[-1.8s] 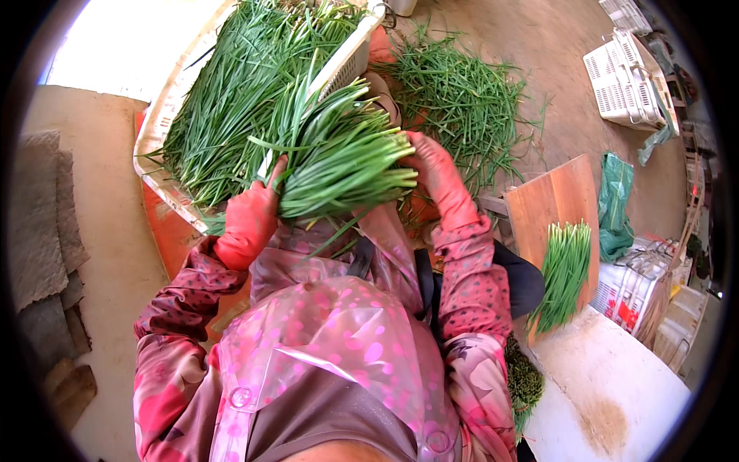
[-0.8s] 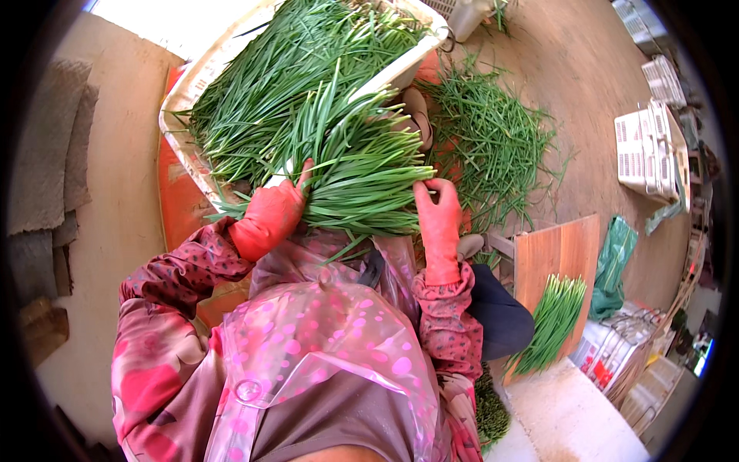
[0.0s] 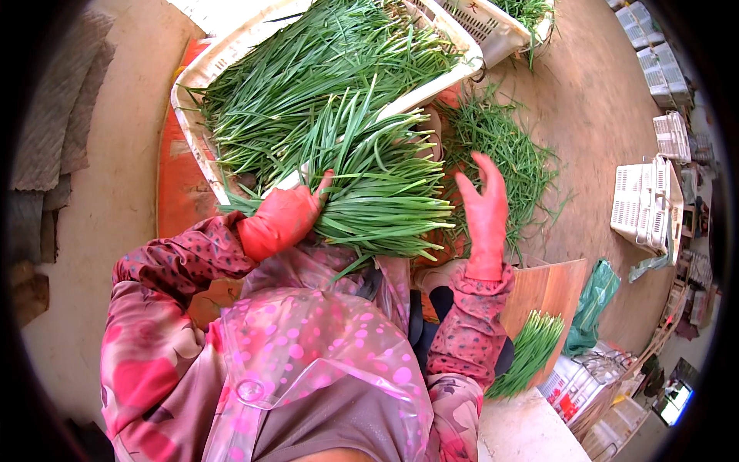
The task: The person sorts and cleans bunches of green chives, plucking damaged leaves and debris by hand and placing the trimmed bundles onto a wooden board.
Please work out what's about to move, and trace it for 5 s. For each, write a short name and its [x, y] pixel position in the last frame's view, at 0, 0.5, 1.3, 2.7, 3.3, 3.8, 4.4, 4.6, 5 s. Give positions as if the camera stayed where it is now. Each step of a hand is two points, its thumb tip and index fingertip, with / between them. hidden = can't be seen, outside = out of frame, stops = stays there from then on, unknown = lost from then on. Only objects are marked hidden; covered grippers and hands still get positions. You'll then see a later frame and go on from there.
bunch of green chives: [369, 191] [371, 188] [353, 173] [352, 170] [351, 168] [348, 168] [352, 170] [357, 169] [352, 163]
left hand: [304, 209]/[325, 170] [296, 214]/[323, 168] [290, 204]/[299, 165] [290, 206]/[300, 165] [287, 203]/[294, 168] [293, 206]/[300, 167] [292, 205]/[303, 166] [299, 203]/[300, 183] [298, 203]/[299, 190]
right hand: [457, 179]/[471, 162] [478, 167]/[473, 168] [436, 191]/[424, 182] [475, 237]/[474, 235] [411, 195]/[407, 187] [431, 225]/[438, 212] [432, 246]/[446, 233] [425, 236]/[427, 234] [400, 182]/[409, 176]

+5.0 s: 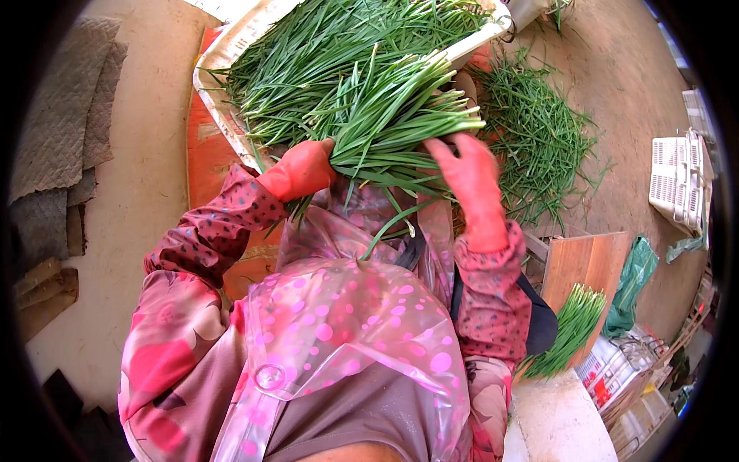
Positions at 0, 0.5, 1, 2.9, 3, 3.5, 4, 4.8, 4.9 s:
bunch of green chives: [387, 125] [384, 121] [435, 55] [423, 247] [424, 241] [415, 244] [413, 240] [412, 234] [410, 232]
left hand: [333, 169]/[333, 156] [330, 169]/[331, 153] [378, 21]/[396, 15] [440, 246]/[445, 244] [434, 242]/[442, 235] [420, 226]/[429, 228] [412, 209]/[428, 222] [412, 194]/[427, 214] [412, 189]/[431, 214]
right hand: [438, 141]/[448, 136] [441, 150]/[442, 155] [443, 215]/[439, 208] [521, 195]/[492, 171] [521, 207]/[489, 185] [476, 225]/[468, 233] [546, 212]/[554, 205] [528, 191]/[533, 185] [459, 208]/[465, 201]

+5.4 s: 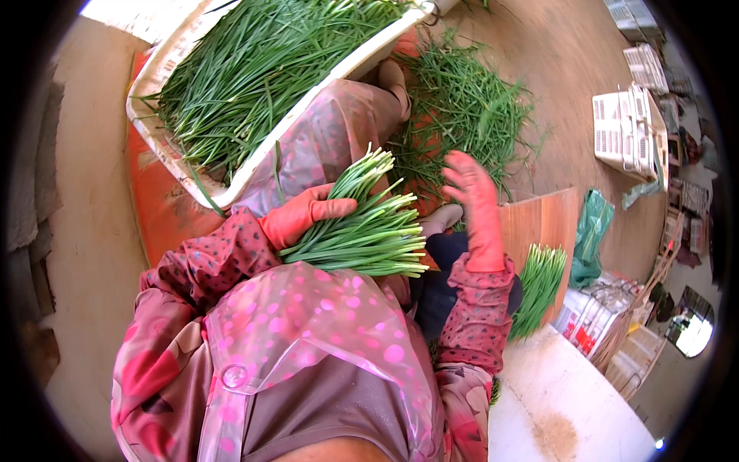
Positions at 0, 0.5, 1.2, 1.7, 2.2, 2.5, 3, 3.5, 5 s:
bunch of green chives: [358, 229] [358, 230] [350, 213] [341, 215] [337, 219] [333, 227] [472, 170] [443, 119] [337, 127]
left hand: [353, 199]/[370, 201] [357, 229]/[369, 217] [366, 208]/[375, 188] [356, 185]/[359, 183] [372, 173]/[367, 191] [384, 190]/[377, 200] [392, 136]/[403, 120] [414, 121]/[460, 176] [301, 212]/[311, 210]
right hand: [461, 160]/[449, 155] [409, 183]/[403, 178] [391, 159]/[391, 139] [400, 161]/[411, 135] [395, 161]/[389, 144] [394, 159]/[393, 159] [545, 131]/[551, 134] [420, 151]/[430, 145] [316, 189]/[315, 177]

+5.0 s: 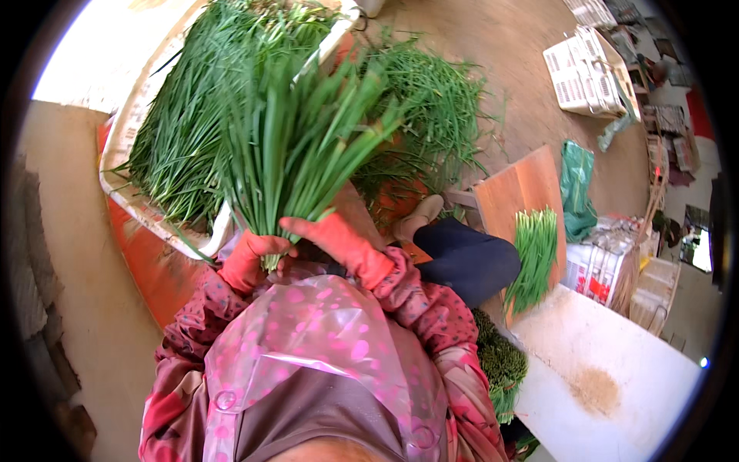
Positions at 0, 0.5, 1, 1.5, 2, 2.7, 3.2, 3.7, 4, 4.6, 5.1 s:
bunch of green chives: [294, 156] [288, 179] [289, 180] [288, 181] [291, 185] [281, 195] [281, 188] [286, 180] [285, 185] [281, 187] [287, 185]
left hand: [281, 244]/[292, 240] [269, 265]/[281, 258] [272, 269]/[282, 262] [274, 269]/[283, 262] [277, 269]/[284, 264] [249, 277]/[260, 277] [254, 274]/[262, 272] [258, 269]/[268, 255] [244, 270]/[256, 258] stops
right hand: [289, 219]/[287, 208] [402, 187]/[390, 190] [406, 176]/[397, 180] [368, 181]/[363, 171] [358, 178]/[349, 167] [429, 188]/[425, 192] [347, 195]/[342, 182] [335, 206]/[339, 201] [426, 214]/[425, 205] [395, 204]/[393, 204] [402, 186]/[397, 186]

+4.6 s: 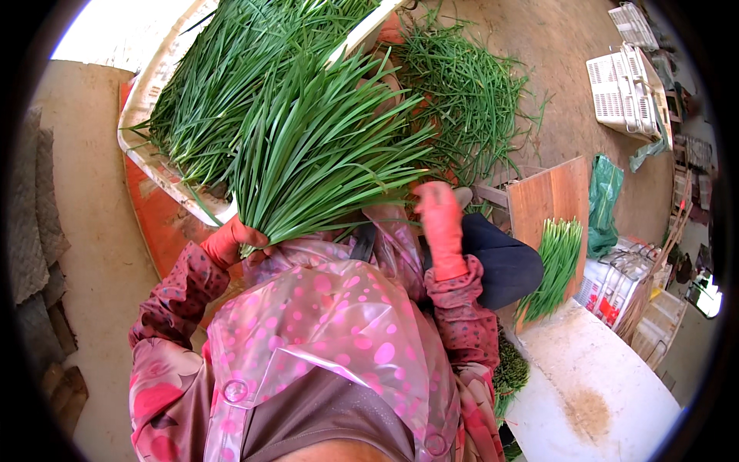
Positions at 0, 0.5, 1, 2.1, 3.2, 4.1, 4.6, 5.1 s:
bunch of green chives: [309, 159] [316, 158] [314, 157] [327, 174] [312, 176] [311, 188] [316, 191] [317, 191]
left hand: [260, 242]/[274, 234] [261, 241]/[276, 232] [266, 243]/[280, 229] [273, 253]/[290, 237] [265, 254]/[282, 231] [275, 254]/[292, 237] [275, 259]/[290, 246] [279, 263]/[292, 254]
right hand: [426, 191]/[423, 190] [436, 173]/[430, 173] [398, 187]/[399, 181] [416, 159]/[415, 157] [386, 167]/[387, 152] [333, 219]/[328, 197] [356, 197]/[353, 182] [345, 213]/[334, 190]

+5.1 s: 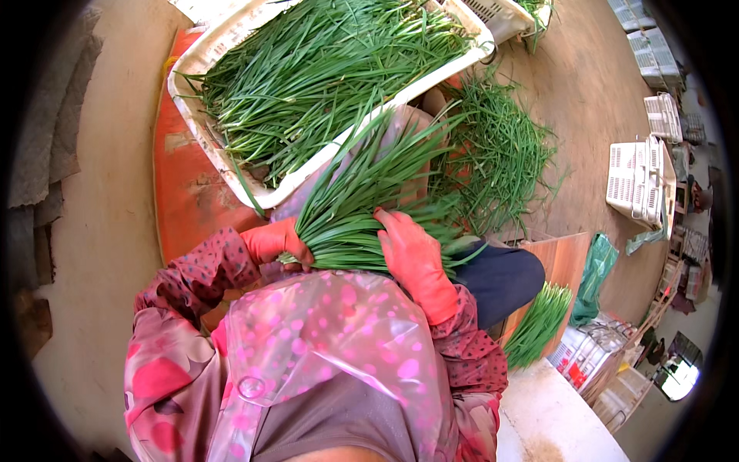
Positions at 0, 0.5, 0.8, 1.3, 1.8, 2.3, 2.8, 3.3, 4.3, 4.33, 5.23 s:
bunch of green chives: [364, 206] [382, 211] [378, 207] [479, 142] [393, 175] [387, 179] [388, 177] [388, 174] [386, 173] [387, 173] [370, 176]
left hand: [307, 263]/[320, 258] [315, 262]/[321, 263] [320, 260]/[332, 257] [381, 191]/[408, 151] [311, 200]/[343, 161] [304, 197]/[338, 162] [306, 197]/[339, 162] [306, 196]/[338, 161] [310, 199]/[340, 161] [309, 199]/[340, 160] [291, 215]/[321, 166]
right hand: [383, 234]/[381, 210] [442, 328]/[425, 311] [461, 246]/[459, 225] [465, 255]/[465, 231] [569, 283]/[563, 257] [464, 207]/[463, 196] [456, 188]/[450, 182] [440, 196]/[446, 186] [444, 200]/[445, 200] [442, 204]/[444, 203] [422, 192]/[427, 187]

